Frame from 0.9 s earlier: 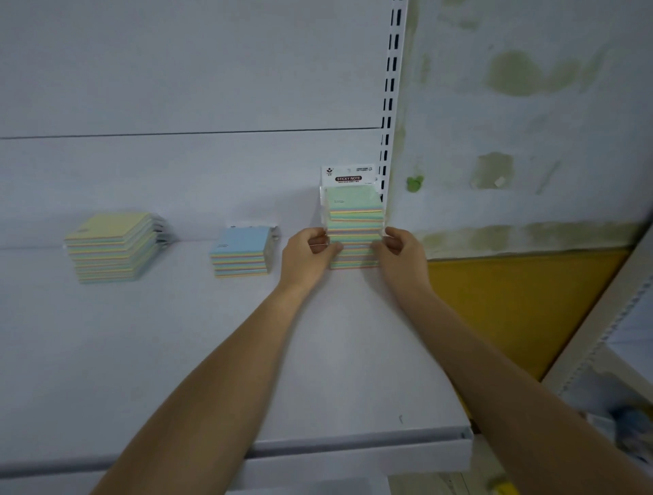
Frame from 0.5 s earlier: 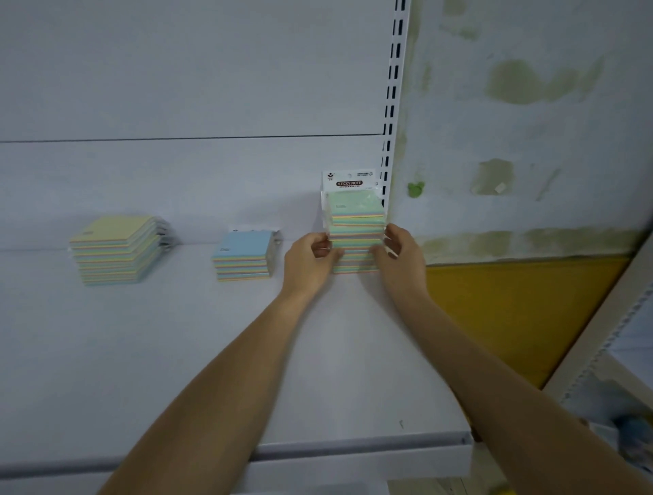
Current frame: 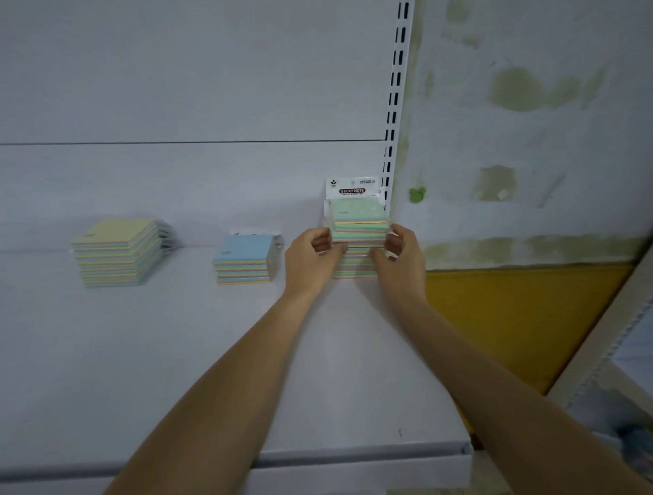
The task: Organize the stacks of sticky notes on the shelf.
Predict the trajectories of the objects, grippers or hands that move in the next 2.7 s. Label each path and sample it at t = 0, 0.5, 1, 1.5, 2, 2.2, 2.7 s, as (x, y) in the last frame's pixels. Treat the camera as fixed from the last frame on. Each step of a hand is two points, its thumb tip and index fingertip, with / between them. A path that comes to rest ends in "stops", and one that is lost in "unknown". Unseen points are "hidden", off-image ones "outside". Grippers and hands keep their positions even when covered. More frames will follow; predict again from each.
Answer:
left hand: (342, 241)/(330, 229) (338, 230)/(327, 207) (335, 230)/(329, 212) (332, 227)/(329, 211) (333, 238)/(325, 215) (335, 238)/(329, 216) (345, 264)/(324, 236)
right hand: (378, 244)/(391, 221) (381, 232)/(391, 202) (383, 225)/(386, 204) (381, 231)/(379, 211) (379, 241)/(387, 210) (379, 241)/(383, 213) (366, 266)/(386, 230)

